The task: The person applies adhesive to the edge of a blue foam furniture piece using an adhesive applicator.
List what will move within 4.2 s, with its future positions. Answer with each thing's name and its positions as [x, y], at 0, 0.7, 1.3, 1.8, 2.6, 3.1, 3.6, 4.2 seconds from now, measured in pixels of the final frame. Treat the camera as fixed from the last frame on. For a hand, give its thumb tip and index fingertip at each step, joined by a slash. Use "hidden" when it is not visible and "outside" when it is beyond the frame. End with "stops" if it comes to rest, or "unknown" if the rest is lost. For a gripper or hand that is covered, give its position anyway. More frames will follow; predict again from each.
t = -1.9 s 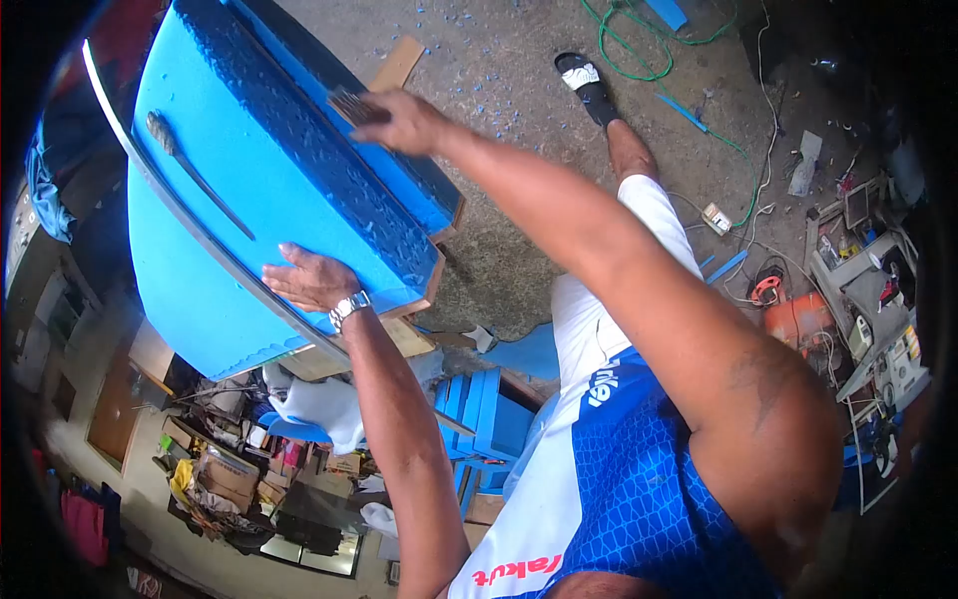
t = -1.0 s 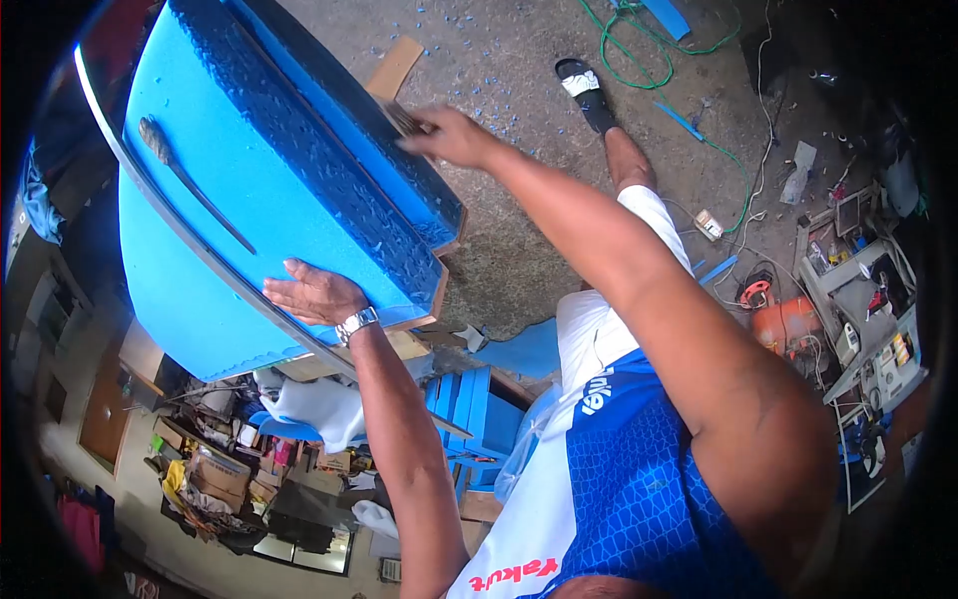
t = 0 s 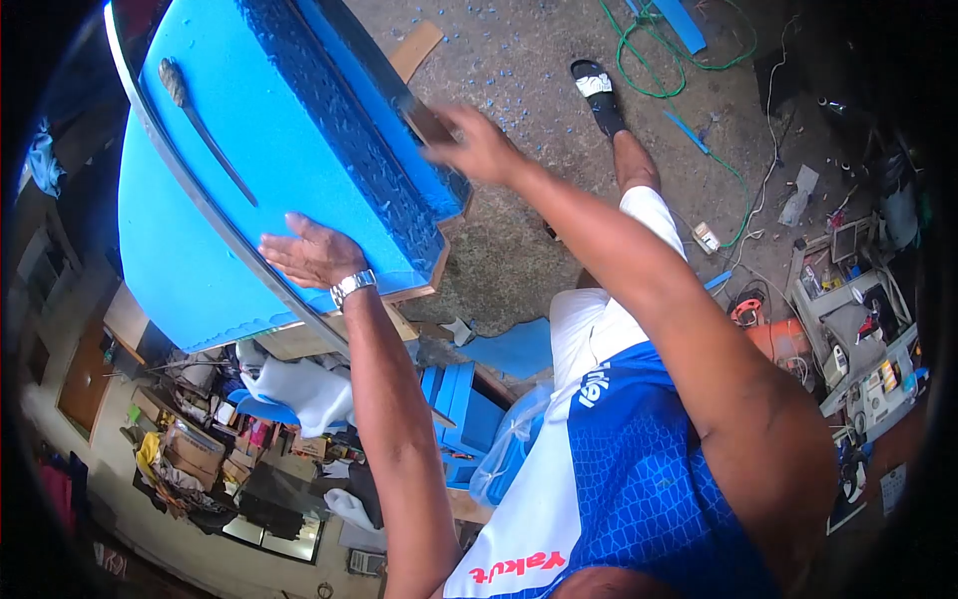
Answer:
small wooden block brush: [427, 124] outside outside [412, 90] [482, 146] outside outside outside
left hand: [289, 213]/[262, 239] [288, 225]/[256, 243] [286, 224]/[258, 244] [281, 221]/[257, 244] [213, 117]/[175, 113] [209, 46]/[188, 47] stops
right hand: [419, 151]/[420, 110] [315, 2]/outside outside [408, 115]/[397, 85] [482, 171]/[481, 126] outside outside outside

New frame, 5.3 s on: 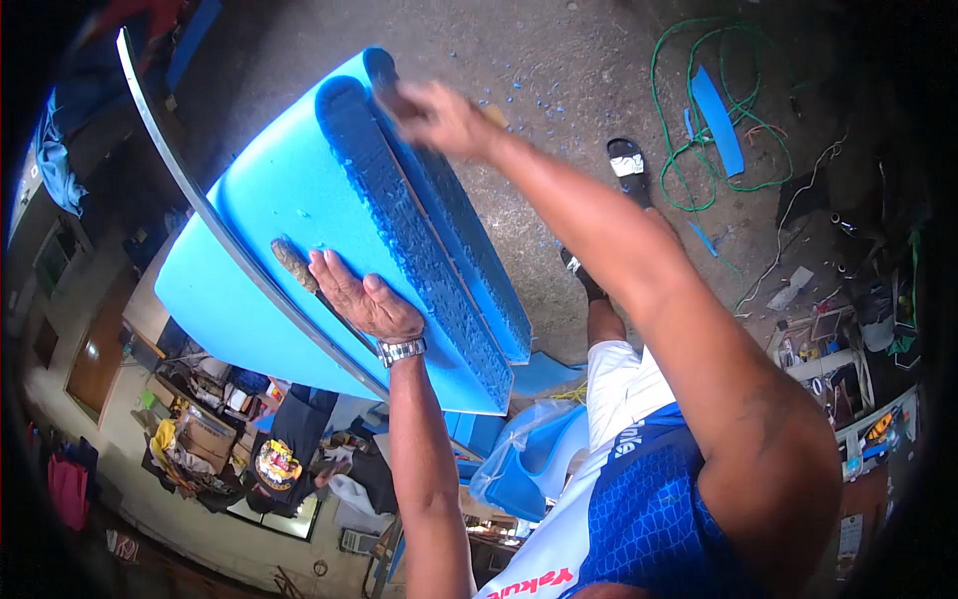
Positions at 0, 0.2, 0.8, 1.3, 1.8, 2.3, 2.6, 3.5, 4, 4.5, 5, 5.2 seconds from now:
small wooden block brush: [400, 103] [449, 129] [339, 93] [356, 145] [378, 177] [474, 304] [479, 332] [521, 392] [530, 407] [527, 387] [509, 367] [527, 402]
left hand: [369, 279]/[326, 252] [371, 277]/[327, 252] [370, 279]/[324, 253] [368, 281]/[327, 253] [419, 353]/[384, 331] [450, 387]/[415, 372] stops
right hand: [392, 138]/[388, 91] [445, 162]/[442, 113] [332, 145]/[338, 95] [360, 190]/[353, 116] [378, 226]/[373, 147] [469, 333]/[459, 286] [474, 359]/[468, 316] [517, 413]/[520, 373] [525, 426]/[528, 391] [519, 406]/[523, 371] [506, 390]/[513, 358] [524, 419]/[523, 390]

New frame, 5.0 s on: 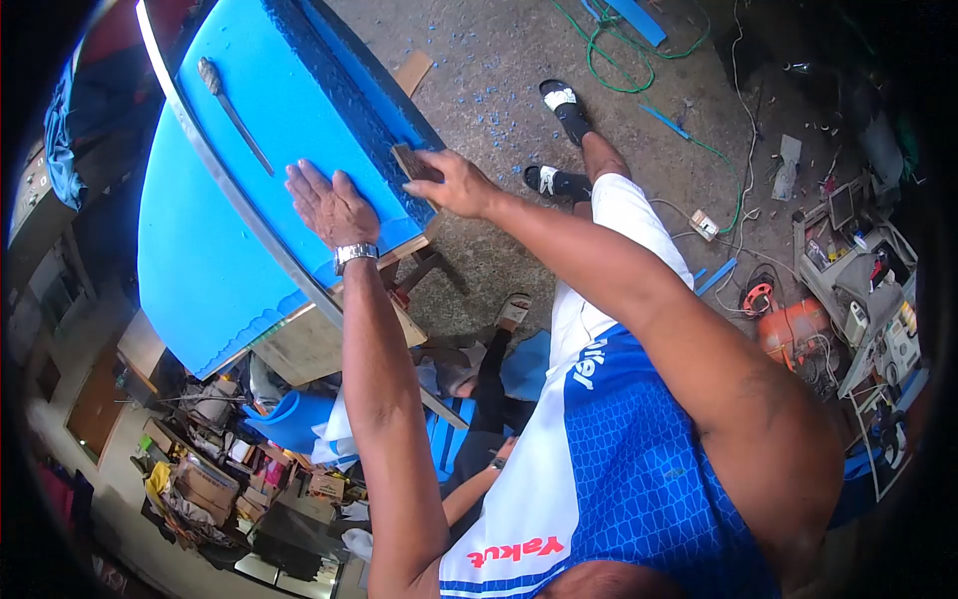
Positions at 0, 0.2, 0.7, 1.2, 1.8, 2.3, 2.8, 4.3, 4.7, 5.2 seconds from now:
small wooden block brush: [413, 165] [470, 253] [589, 146] [627, 144] [546, 95] [547, 39] outside [338, 67] [303, 26] [309, 31]
right hand: [413, 196]/[421, 162] [469, 277]/[463, 241] [576, 168]/[582, 131] [618, 162]/[618, 131] [536, 116]/[540, 95] [536, 53]/[544, 38] [273, 2]/outside [350, 85]/[335, 53] [298, 39]/[305, 26] [307, 44]/[312, 28]

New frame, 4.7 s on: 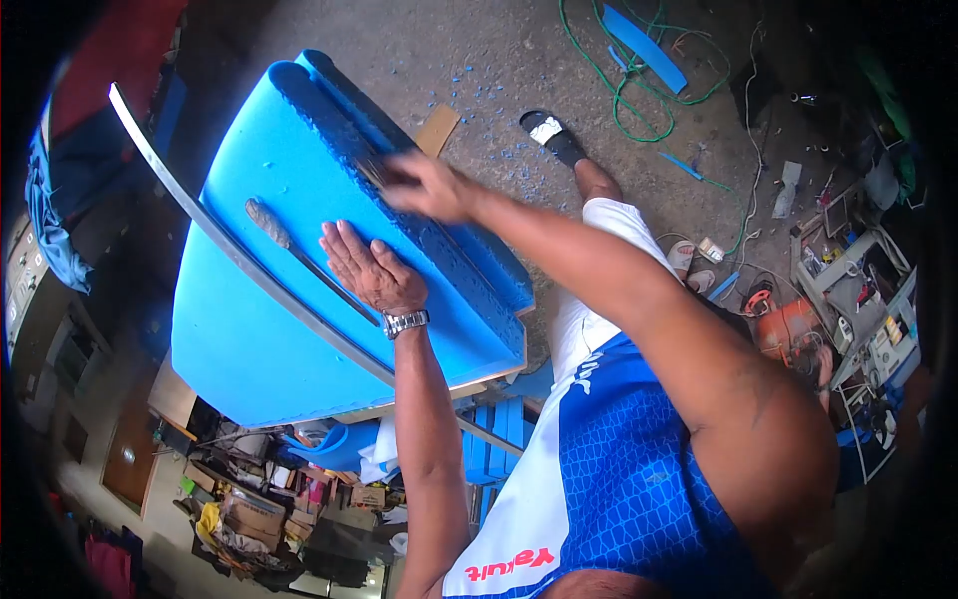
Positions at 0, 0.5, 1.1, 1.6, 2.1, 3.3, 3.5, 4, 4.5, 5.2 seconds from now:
small wooden block brush: [383, 175] [390, 178] [442, 241] [447, 246] [308, 90] [385, 188] [310, 58] [293, 69] [296, 97] [338, 138]
right hand: [387, 201]/[380, 169] [397, 204]/[387, 168] [449, 265]/[438, 218] [457, 275]/[443, 226] [310, 113]/[314, 94] [400, 216]/[368, 167] [300, 85]/[301, 73] [289, 83]/[301, 85] [283, 106]/[302, 100] [337, 160]/[334, 121]

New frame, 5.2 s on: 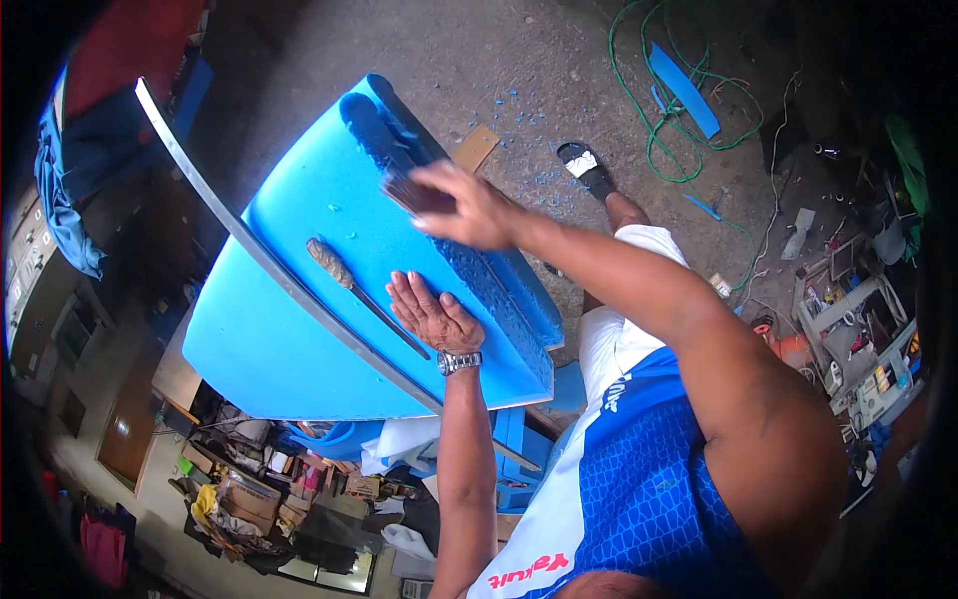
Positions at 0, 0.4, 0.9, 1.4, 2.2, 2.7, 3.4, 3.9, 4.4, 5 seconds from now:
small wooden block brush: [418, 196] [424, 184] [439, 205] [495, 221] [586, 356] [576, 390] [631, 387] [633, 371] [703, 337] [794, 246]
long metal ruler: [287, 286] [287, 286] [287, 286] [287, 286] [287, 286] [287, 286] [287, 286] [369, 272] [388, 330] [290, 342]
left hand: [444, 294]/[409, 271] [447, 294]/[410, 271] [450, 295]/[413, 271] [538, 327]/[518, 305] [569, 391]/[560, 370] [486, 392]/[464, 379] [490, 427]/[462, 427] [523, 431]/[512, 432] [542, 425]/[536, 422] [370, 386]/[395, 379]
right hand: [418, 222]/[413, 176] [428, 212]/[423, 174] [442, 234]/[437, 196] [492, 249]/[481, 205] [584, 376]/[581, 342] [578, 403]/[575, 377] [624, 405]/[632, 373] [629, 389]/[635, 360] [700, 359]/[707, 320] [785, 267]/[797, 232]

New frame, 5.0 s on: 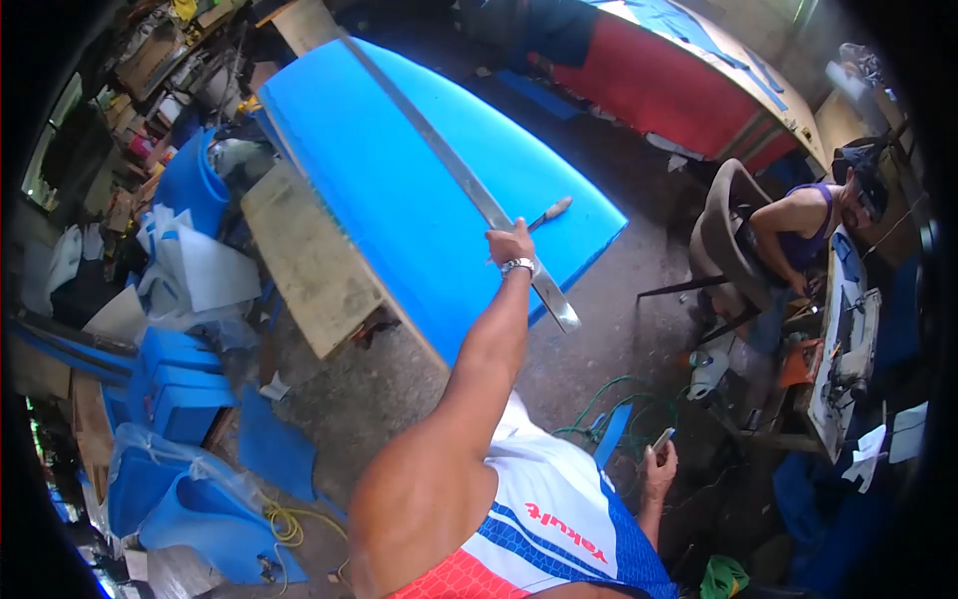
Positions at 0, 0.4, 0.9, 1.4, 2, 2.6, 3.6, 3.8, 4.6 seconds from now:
small wooden block brush: [662, 443] [646, 378] [615, 248] [590, 269] [591, 266] [567, 293] [358, 238] [349, 211] [353, 227]
long metal ruler: [449, 157] [463, 131] [449, 143] stops
left hand: [520, 217]/[498, 235] [536, 160]/[524, 170] [423, 349]/[403, 339] [413, 457]/[402, 455] [330, 461]/[325, 459] [376, 373]/[372, 360] [359, 457]/[361, 459] [323, 459]/[325, 460] [324, 447]/[326, 448]
right hand: [649, 450]/[667, 440] [632, 388]/[650, 378] [609, 250]/[613, 247] [580, 271]/[588, 267] [579, 265]/[593, 264] [561, 291]/[563, 290] [358, 250]/[364, 230] [350, 222]/[358, 211] [359, 238]/[360, 230]

